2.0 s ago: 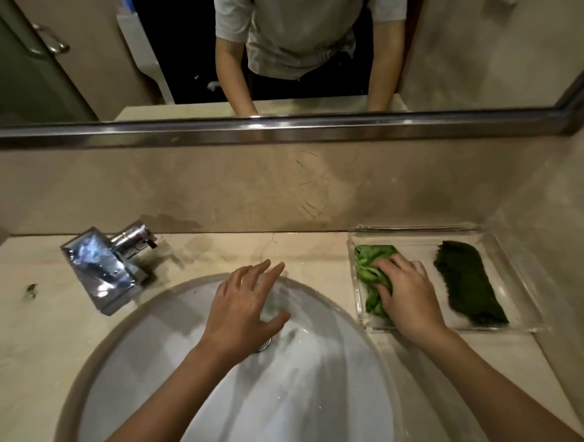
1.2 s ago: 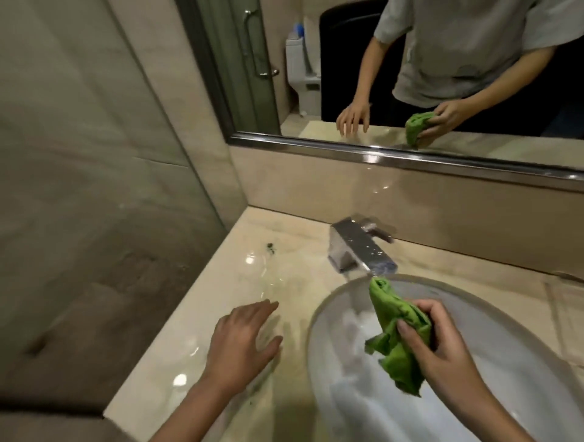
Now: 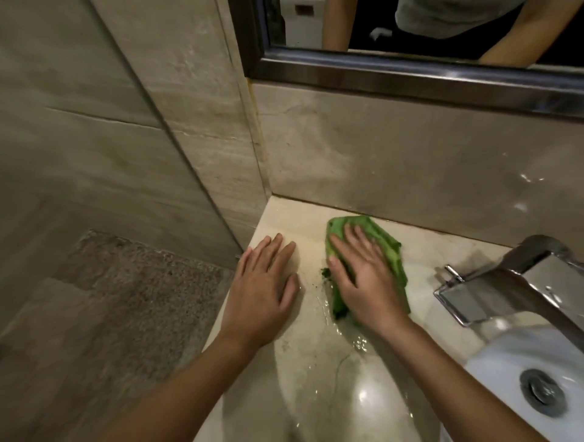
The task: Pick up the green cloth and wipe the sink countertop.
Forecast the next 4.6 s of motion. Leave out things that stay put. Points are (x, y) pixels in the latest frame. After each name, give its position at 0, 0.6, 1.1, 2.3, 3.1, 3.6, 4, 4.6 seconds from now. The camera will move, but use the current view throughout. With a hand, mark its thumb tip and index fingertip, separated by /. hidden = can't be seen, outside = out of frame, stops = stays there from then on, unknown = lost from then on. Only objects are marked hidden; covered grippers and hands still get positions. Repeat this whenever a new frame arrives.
light green cloth: (367, 264) (388, 305) (360, 265) (346, 283) (357, 305) (367, 323) (334, 359) (326, 306)
left hand: (294, 273)/(292, 242) (283, 268)/(287, 240) (268, 274)/(259, 238) (248, 273)/(245, 244) (247, 275)/(244, 255) (238, 315)/(233, 276) (230, 322)/(229, 282) (231, 318)/(228, 281)
right hand: (328, 256)/(329, 227) (363, 293)/(348, 261) (338, 245)/(345, 216) (314, 279)/(310, 239) (327, 294)/(319, 264) (333, 310)/(331, 270) (300, 358)/(285, 316) (291, 294)/(292, 257)

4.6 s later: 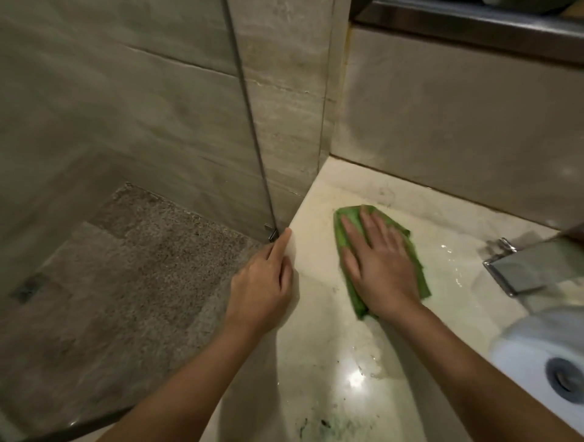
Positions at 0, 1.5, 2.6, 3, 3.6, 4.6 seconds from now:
light green cloth: (378, 260) (363, 288) (346, 371) (353, 337) (335, 359) outside
left hand: (286, 258)/(286, 225) (250, 338)/(241, 303) (249, 341)/(242, 304) (247, 341)/(231, 305) (201, 424)/(194, 400) (199, 422)/(199, 393)
right hand: (346, 244)/(348, 213) (323, 283)/(324, 241) (309, 377)/(289, 332) (312, 338)/(302, 288) (286, 343)/(284, 296) outside/(255, 402)

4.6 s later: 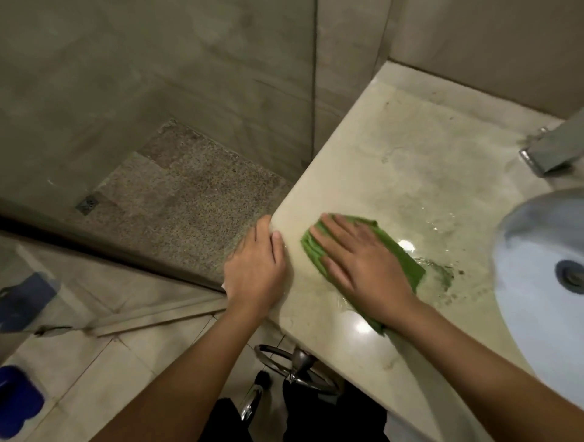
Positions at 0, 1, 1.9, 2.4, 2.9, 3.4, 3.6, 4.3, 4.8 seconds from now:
light green cloth: (362, 269) (396, 280) (434, 288) (402, 310) (432, 325) (442, 326) (402, 300) (459, 334) (506, 263)
left hand: (274, 232)/(271, 221) (241, 243)/(243, 215) (248, 240)/(258, 221) (273, 233)/(280, 209) (287, 244)/(288, 211) (289, 248)/(292, 213) (291, 246)/(295, 213) (374, 210)/(376, 183) (405, 186)/(409, 159)
right hand: (323, 255)/(315, 226) (356, 256)/(347, 226) (410, 258)/(406, 236) (360, 284)/(356, 252) (392, 298)/(387, 263) (401, 293)/(398, 258) (360, 277)/(361, 243) (413, 312)/(400, 279) (529, 222)/(540, 198)

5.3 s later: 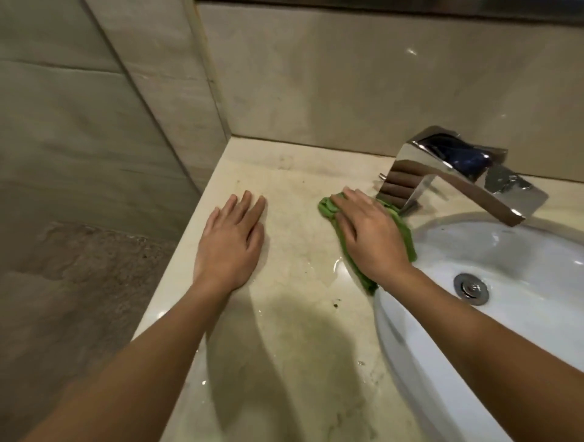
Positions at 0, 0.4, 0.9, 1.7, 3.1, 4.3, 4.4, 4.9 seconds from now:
light green cloth: (370, 239) (364, 252) (347, 232) (303, 249) (299, 416) (355, 433) outside outside
left hand: (259, 221)/(262, 193) (259, 221)/(262, 192) (256, 222)/(261, 193) (205, 263)/(205, 230) (203, 259)/(205, 230) (213, 403)/(217, 345) stops
right hand: (340, 213)/(336, 193) (329, 232)/(322, 212) (306, 215)/(303, 192) (258, 231)/(254, 206) (251, 420)/(229, 387) (294, 417)/(281, 374) outside outside

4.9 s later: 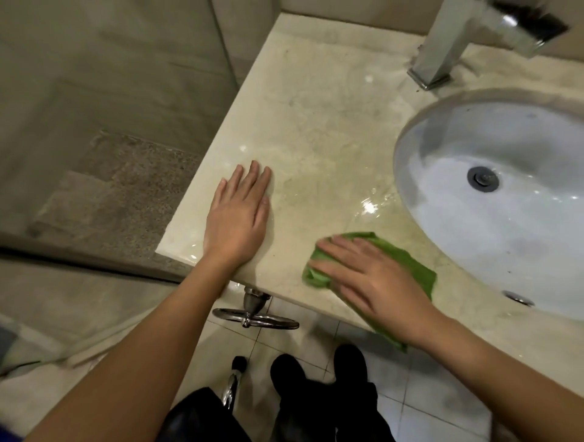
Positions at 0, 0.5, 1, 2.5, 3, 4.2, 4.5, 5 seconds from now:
light green cloth: (372, 278) (438, 290) (532, 340) outside outside outside outside outside
left hand: (263, 195)/(265, 166) (377, 220)/(386, 192) (388, 227)/(384, 193) (530, 304)/(528, 263) outside outside outside outside
right hand: (330, 280)/(310, 260) (438, 262)/(420, 237) (490, 320)/(472, 284) outside outside outside outside outside

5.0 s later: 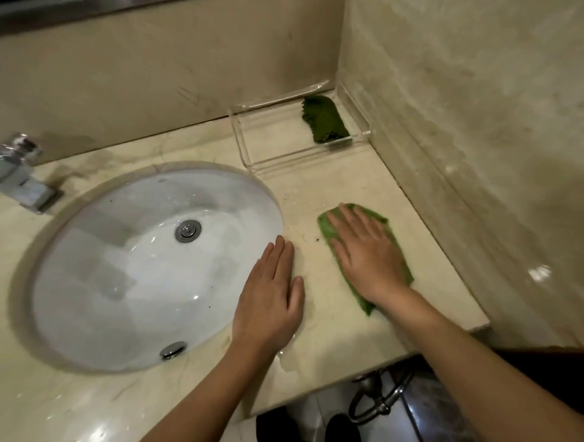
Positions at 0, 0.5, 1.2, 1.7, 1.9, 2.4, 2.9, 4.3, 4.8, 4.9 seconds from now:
light green cloth: (365, 253) (379, 242) (360, 249) (337, 282) (346, 297) (372, 268) (367, 249) (341, 187) (310, 224) (337, 224)
left hand: (298, 275)/(289, 237) (244, 258)/(252, 230) (231, 268)/(236, 242) (259, 279)/(263, 253) (258, 279)/(261, 253) (256, 281)/(259, 259) (245, 279)/(252, 254) (293, 211)/(283, 188) (242, 212)/(245, 199) (241, 218)/(243, 202)
right hand: (334, 234)/(331, 210) (382, 220)/(379, 196) (361, 227)/(351, 197) (322, 269)/(314, 245) (333, 290)/(321, 263) (357, 252)/(353, 226) (353, 236)/(351, 212) (327, 177)/(324, 159) (298, 220)/(283, 204) (328, 216)/(314, 197)

